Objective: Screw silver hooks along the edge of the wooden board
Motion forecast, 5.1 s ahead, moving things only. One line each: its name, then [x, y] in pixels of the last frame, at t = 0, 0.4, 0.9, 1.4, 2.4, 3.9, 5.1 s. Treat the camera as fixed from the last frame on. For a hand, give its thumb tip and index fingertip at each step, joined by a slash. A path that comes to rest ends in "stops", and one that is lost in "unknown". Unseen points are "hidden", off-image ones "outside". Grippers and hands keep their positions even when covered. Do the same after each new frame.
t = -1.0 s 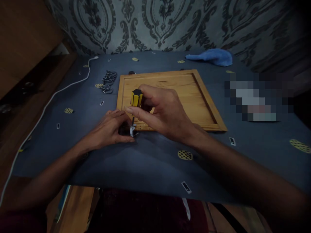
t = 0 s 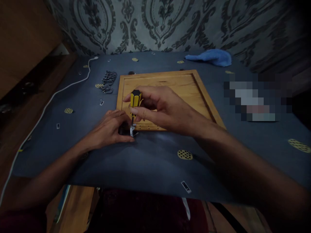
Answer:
yellow and black screwdriver: [134, 106] [134, 106] [137, 98] [135, 104] [133, 107] [151, 99] [161, 90]
left hand: [136, 138]/[130, 127] [136, 138]/[130, 127] [136, 138]/[129, 127] [136, 139]/[131, 127] [136, 139]/[136, 121] [136, 140]/[131, 126] [136, 140]/[132, 126]

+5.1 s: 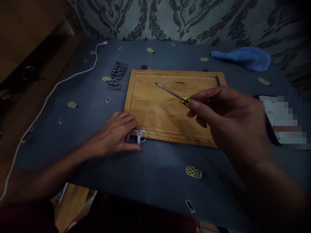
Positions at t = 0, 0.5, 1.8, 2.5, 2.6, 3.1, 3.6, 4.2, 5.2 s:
yellow and black screwdriver: [185, 100] [180, 118] [151, 121] [157, 119] [158, 119] [164, 116] [163, 109] [171, 120] [169, 120]
left hand: [143, 149]/[139, 132] [144, 149]/[139, 132] [145, 150]/[138, 131] [143, 148]/[144, 127] [144, 148]/[143, 127] [145, 150]/[138, 132] stops
right hand: [185, 101]/[191, 100] [174, 114]/[177, 112] [148, 114]/[144, 110] [124, 85]/[140, 129] [124, 86]/[140, 129] unknown

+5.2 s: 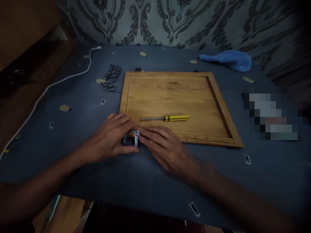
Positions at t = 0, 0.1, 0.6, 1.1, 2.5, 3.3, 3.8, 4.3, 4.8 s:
yellow and black screwdriver: [166, 118] [166, 118] [166, 118] [166, 118] [174, 115] [152, 118] [151, 118] [149, 118] [148, 120]
right hand: [148, 146]/[135, 139] [148, 146]/[135, 139] [148, 147]/[138, 140] [147, 146]/[137, 139] [182, 120]/[183, 116] [150, 111]/[147, 107] [149, 112]/[149, 111] [138, 125]/[145, 121] [135, 126]/[147, 126]

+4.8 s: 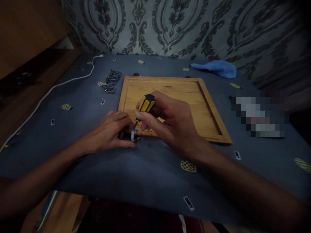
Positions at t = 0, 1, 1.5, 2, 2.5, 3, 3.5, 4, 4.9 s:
yellow and black screwdriver: [142, 111] [143, 111] [150, 106] [147, 109] [163, 101] [163, 115] stops
left hand: [139, 146]/[133, 131] [140, 146]/[132, 131] [139, 146]/[133, 131] [139, 146]/[133, 131] [138, 145]/[133, 131] [137, 146]/[132, 131] [138, 145]/[132, 130] [137, 145]/[133, 130] [97, 96]/[98, 95]
right hand: [130, 115]/[142, 117] [130, 111]/[148, 118] [139, 105]/[150, 113] [136, 106]/[147, 113] [164, 94]/[171, 94] [153, 132]/[147, 133] [145, 143]/[134, 136] [145, 142]/[133, 136] [150, 140]/[133, 136]

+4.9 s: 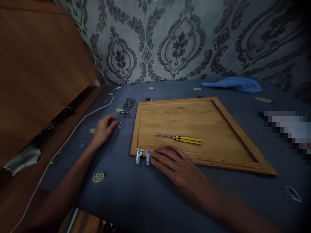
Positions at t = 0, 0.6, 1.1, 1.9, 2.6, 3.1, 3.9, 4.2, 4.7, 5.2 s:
small silver screw: [118, 121] [121, 122] [126, 126] [150, 152] stops
left hand: [116, 121]/[117, 120] [120, 123]/[119, 124] [127, 127]/[124, 128] [152, 153]/[150, 154] [150, 153]/[151, 154] [150, 153]/[152, 156] [154, 154]/[150, 156] stops

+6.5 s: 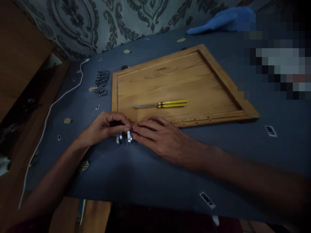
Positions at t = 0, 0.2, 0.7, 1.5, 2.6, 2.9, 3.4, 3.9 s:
left hand: [134, 128]/[131, 130] [133, 129]/[130, 131] [133, 129]/[132, 129] [132, 128]/[132, 131] [134, 146]/[129, 116] [135, 145]/[127, 117] [134, 145]/[126, 114] [134, 144]/[126, 114]
right hand: [142, 141]/[131, 137] [143, 141]/[131, 136] [142, 142]/[131, 136] [142, 142]/[131, 137] [142, 141]/[131, 137] [143, 141]/[130, 137] [126, 128]/[120, 127] [128, 128]/[129, 132]

